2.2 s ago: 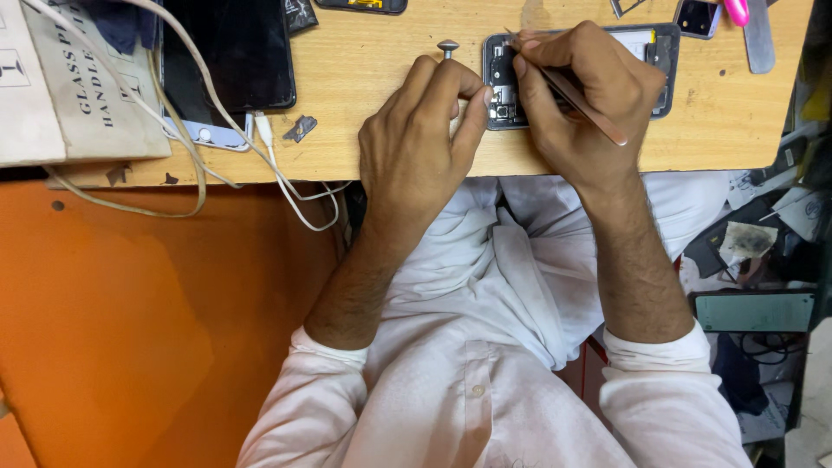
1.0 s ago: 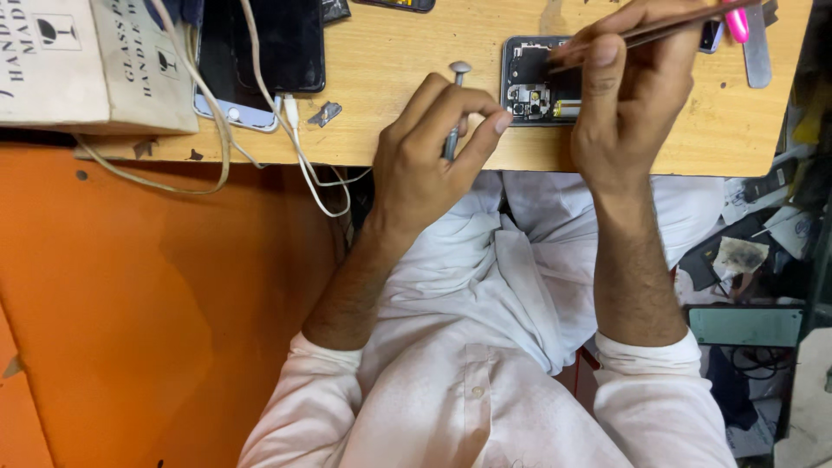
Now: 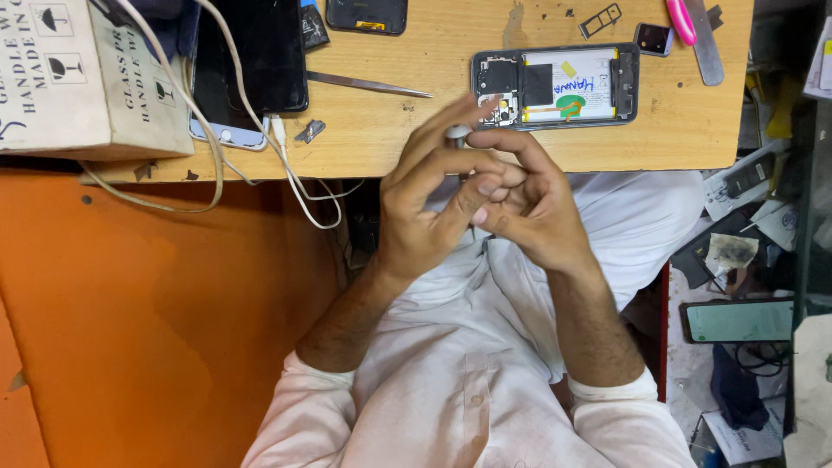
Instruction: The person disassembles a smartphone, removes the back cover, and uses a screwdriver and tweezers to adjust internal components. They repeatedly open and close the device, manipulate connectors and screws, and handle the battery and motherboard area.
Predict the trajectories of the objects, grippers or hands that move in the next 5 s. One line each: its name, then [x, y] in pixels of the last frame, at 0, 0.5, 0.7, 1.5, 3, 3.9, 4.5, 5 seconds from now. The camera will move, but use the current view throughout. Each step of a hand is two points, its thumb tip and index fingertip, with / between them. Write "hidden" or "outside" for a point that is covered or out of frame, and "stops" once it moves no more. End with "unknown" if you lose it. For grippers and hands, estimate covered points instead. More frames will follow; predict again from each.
silver precision screwdriver: [464, 179] outside [559, 4] [553, 7] [528, 12] [512, 18] [506, 16] [515, 9]
left hand: [494, 178]/[486, 166] [503, 49]/[484, 34] [497, 45]/[481, 31] [500, 49]/[483, 6] [481, 56]/[474, 45] stops
right hand: [476, 211]/[481, 140] [551, 4]/outside [542, 13]/outside [541, 20]/outside [519, 19]/outside [504, 26]/outside [502, 31]/[508, 1] [510, 20]/outside

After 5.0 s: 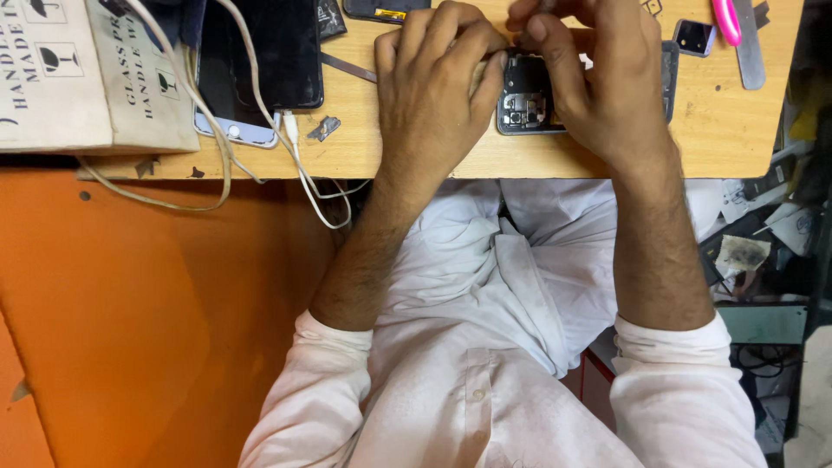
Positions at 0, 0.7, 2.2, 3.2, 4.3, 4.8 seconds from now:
silver precision screwdriver: [545, 5] outside outside outside hidden hidden
left hand: [503, 57]/[492, 40] [502, 61]/[494, 43] outside outside outside outside
right hand: [536, 17]/outside [530, 26]/outside outside outside outside outside

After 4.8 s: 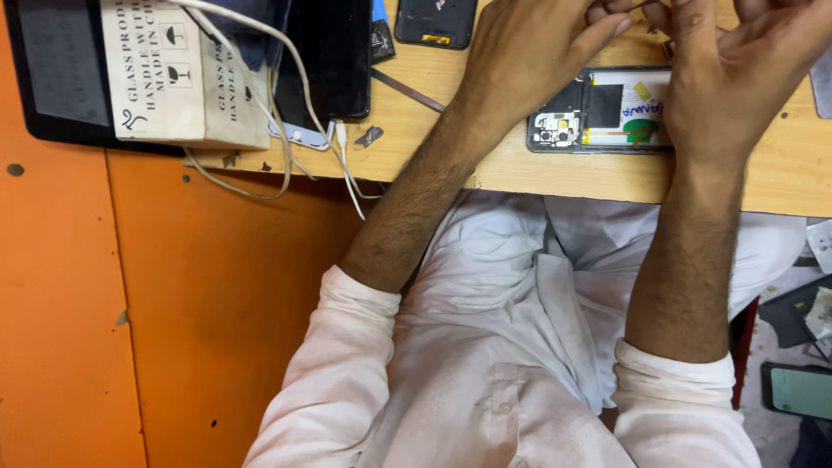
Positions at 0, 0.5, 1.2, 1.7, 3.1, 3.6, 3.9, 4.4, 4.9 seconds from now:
silver precision screwdriver: hidden hidden hidden hidden hidden [599, 91] [594, 94] [641, 73] [633, 90]
left hand: [619, 27]/[595, 24] [625, 25]/[600, 18] [615, 32]/[600, 24] [623, 17]/[595, 9] [612, 24]/outside [527, 99]/[544, 77] [530, 97]/[543, 75] [552, 130]/[549, 107] [560, 133]/[544, 118]
right hand: [687, 17]/outside [686, 9]/outside outside outside [696, 6]/outside [558, 119]/[638, 37] [557, 120]/[630, 43] [598, 98]/[740, 17] [584, 105]/[715, 36]

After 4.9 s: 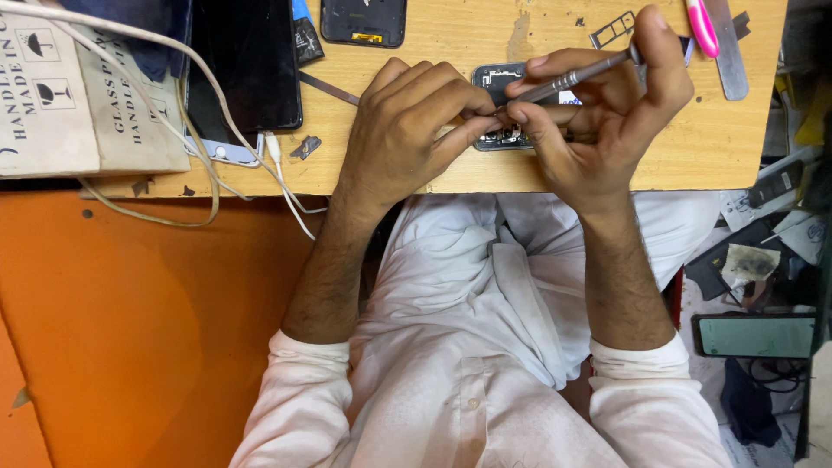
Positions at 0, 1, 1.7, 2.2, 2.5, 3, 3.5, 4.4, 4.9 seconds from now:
silver precision screwdriver: [568, 79] [539, 96] [518, 106] [512, 97] [500, 94] [498, 103] [535, 58] outside [580, 46]
left hand: [498, 126]/[480, 112] [454, 149]/[473, 124] [458, 129]/[472, 107] [454, 116]/[468, 114] [454, 109]/[469, 110] [457, 109]/[462, 108] [454, 103]/[462, 95] [482, 99]/[474, 61] [486, 101]/[470, 92]
right hand: [520, 94]/[648, 22] [504, 115]/[567, 49] [492, 120]/[536, 63] [483, 112]/[516, 56] [494, 106]/[501, 64] [485, 119]/[490, 70] [479, 125]/[456, 54] outside [538, 60]/outside

